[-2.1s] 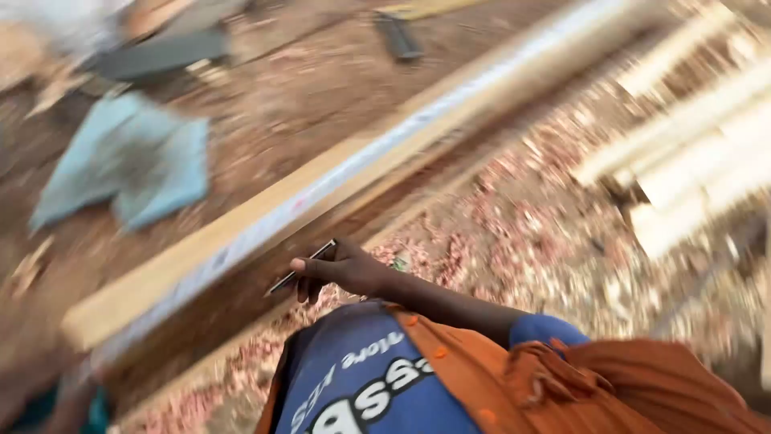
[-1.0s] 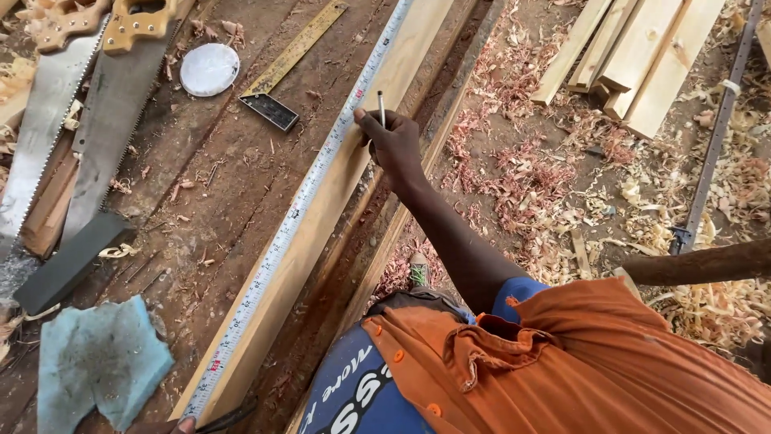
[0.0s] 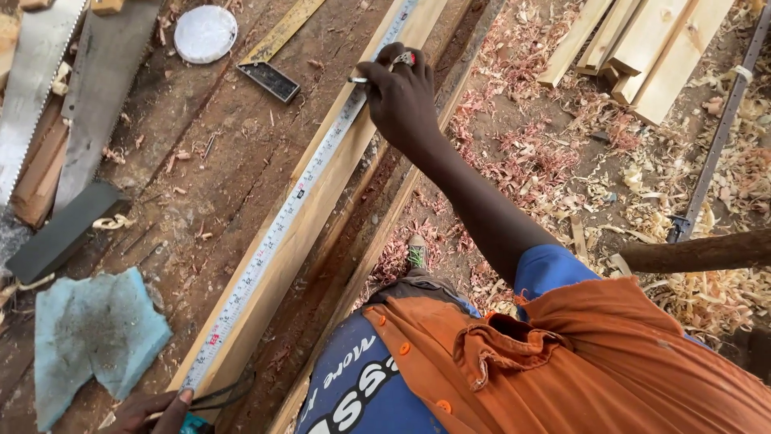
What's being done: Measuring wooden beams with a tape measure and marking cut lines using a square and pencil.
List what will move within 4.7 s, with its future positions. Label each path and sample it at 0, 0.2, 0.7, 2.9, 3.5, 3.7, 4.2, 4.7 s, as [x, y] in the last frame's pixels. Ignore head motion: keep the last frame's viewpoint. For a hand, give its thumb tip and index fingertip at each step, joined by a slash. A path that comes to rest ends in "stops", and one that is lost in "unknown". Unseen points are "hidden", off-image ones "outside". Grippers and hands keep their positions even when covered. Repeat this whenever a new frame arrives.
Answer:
teal tape measure: [193, 424] [194, 433] outside outside outside outside [179, 308] [199, 147]
pencil: [360, 80] [367, 77] [375, 75] hidden [400, 41] [390, 72] hidden hidden
left hand: [187, 389]/[184, 388] [191, 390]/[189, 391] [187, 394]/[182, 392] outside outside outside [169, 249]/[190, 269] [219, 95]/[201, 101]
right hand: [368, 87]/[360, 68] [376, 81]/[370, 49] [371, 82]/[374, 56] unknown

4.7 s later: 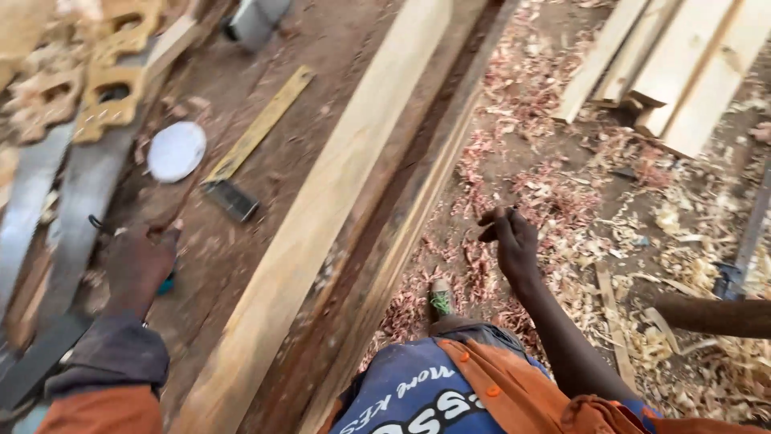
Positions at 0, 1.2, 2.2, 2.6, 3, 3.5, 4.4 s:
teal tape measure: [165, 277] hidden hidden hidden hidden hidden [169, 252]
pencil: hidden [530, 8] outside outside outside outside outside
yellow try square with black handle: [249, 139] [347, 21] outside outside outside outside outside
left hand: [183, 226]/[171, 228] [349, 58]/[342, 22] outside [460, 16]/outside [444, 23]/outside [449, 26]/outside [463, 39]/outside
right hand: [498, 209]/[481, 220] outside/[508, 15] outside outside outside outside outside

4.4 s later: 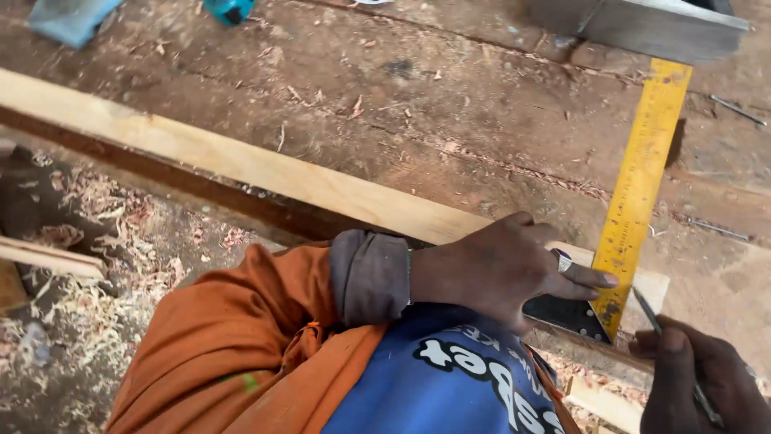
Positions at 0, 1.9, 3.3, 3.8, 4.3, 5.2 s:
pencil: [675, 353] hidden [751, 401] [209, 406] outside outside
yellow try square with black handle: [630, 223] [468, 8] [522, 116] stops
left hand: [529, 331]/[611, 293] [366, 137]/[373, 115] [376, 127]/[382, 119] [175, 419]/[182, 426] outside outside
right hand: [674, 321]/[660, 320] [513, 241]/[531, 187] [733, 371]/[743, 362] [212, 424]/[219, 417] outside unknown

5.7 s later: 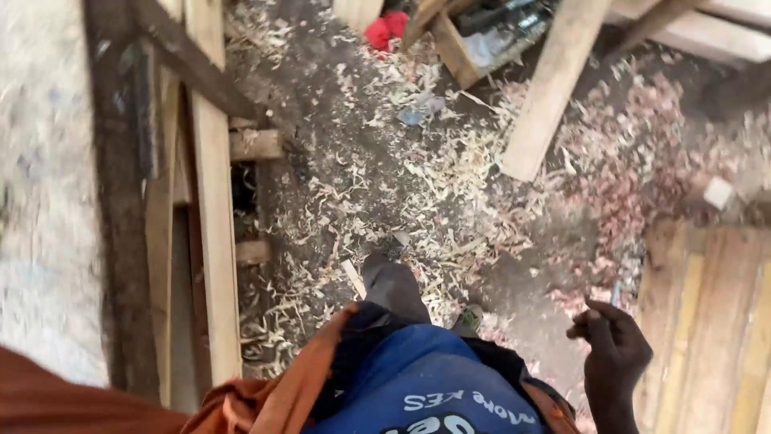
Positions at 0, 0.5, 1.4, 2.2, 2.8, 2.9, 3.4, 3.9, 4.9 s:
pencil: [616, 295] [660, 354] hidden hidden outside outside outside outside outside
right hand: [592, 312]/[587, 304] [635, 363]/[630, 353] outside outside outside outside outside outside outside

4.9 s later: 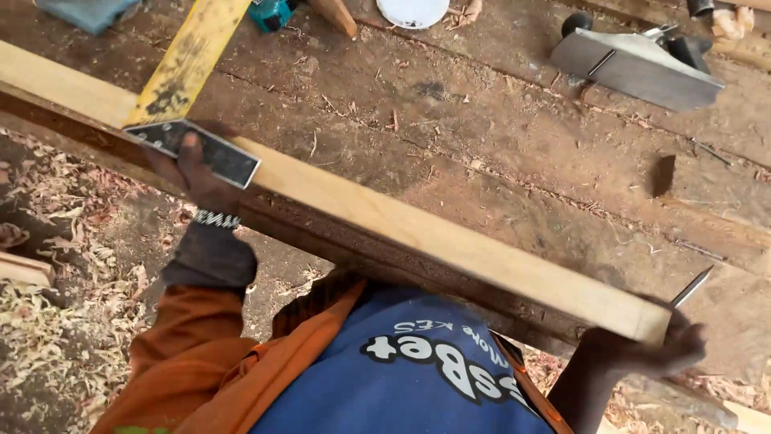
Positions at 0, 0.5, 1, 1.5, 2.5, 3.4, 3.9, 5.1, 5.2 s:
pencil: [689, 289] [698, 288] [708, 287] [599, 347] [616, 352] [643, 347] [659, 326] [646, 370] [640, 375]
yellow try square with black handle: [175, 84] [317, 83] [416, 137] [537, 242] [551, 250] [553, 252] [554, 251] [562, 259] [562, 261]
long pale wooden beam: [301, 183] [360, 175] [380, 164] [390, 176] stops
left hand: [189, 133]/[150, 113] [269, 112]/[273, 99] [445, 237]/[442, 196] [551, 345]/[587, 327] [547, 328]/[606, 302] [538, 331]/[598, 299] [527, 335]/[592, 300] [521, 338]/[589, 299] [520, 338]/[589, 299]
right hand: [699, 342]/[651, 309] [616, 281]/[622, 271] [651, 291]/[656, 284] [571, 347]/[569, 340] [591, 346]/[589, 342] [653, 336]/[634, 327] [661, 305]/[638, 302] [631, 335]/[611, 340] [630, 348]/[609, 352]

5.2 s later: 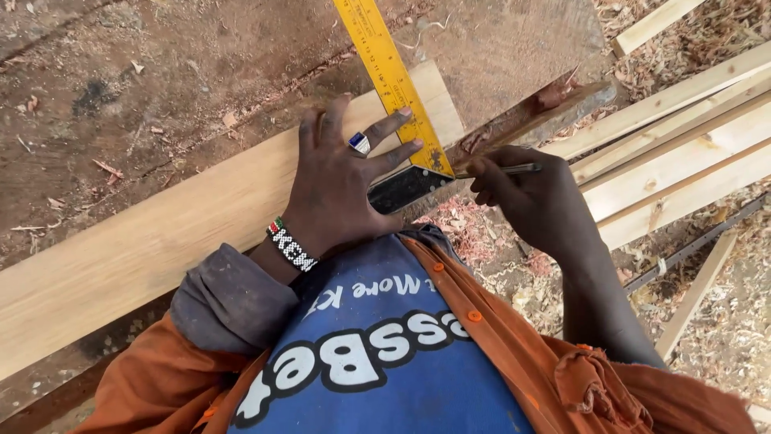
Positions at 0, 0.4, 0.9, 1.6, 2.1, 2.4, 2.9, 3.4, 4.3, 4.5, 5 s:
pencil: [500, 171] [461, 88] [541, 104] [394, 52] [492, 128] [466, 101] [459, 99] [458, 98] [422, 80] [427, 88] [425, 90]
yellow try square with black handle: [400, 102] [391, 87] [381, 110] outside outside [46, 384] [249, 109] [372, 100] [368, 87] [370, 88] [382, 101]
long pale wooden beam: [157, 241] [157, 241] [157, 241] [111, 261] [163, 275] [172, 273] [200, 240] [289, 217] [292, 165] stops
left hand: [409, 229]/[420, 143] [409, 225]/[419, 146] [373, 214]/[381, 165] outside outside [12, 399]/[15, 377] [169, 121]/[182, 131] [345, 91]/[318, 80] [351, 88]/[323, 65] [351, 89]/[322, 65] [352, 84]/[324, 82]
right hand: [474, 161]/[469, 174] [437, 77]/[428, 83] [514, 84]/[494, 70] [344, 29]/[375, 65] [512, 128]/[491, 143] [448, 104]/[449, 94] [437, 104]/[440, 96] [438, 116]/[444, 100] [414, 75]/[419, 73] [417, 82]/[416, 82] [412, 87]/[410, 86]

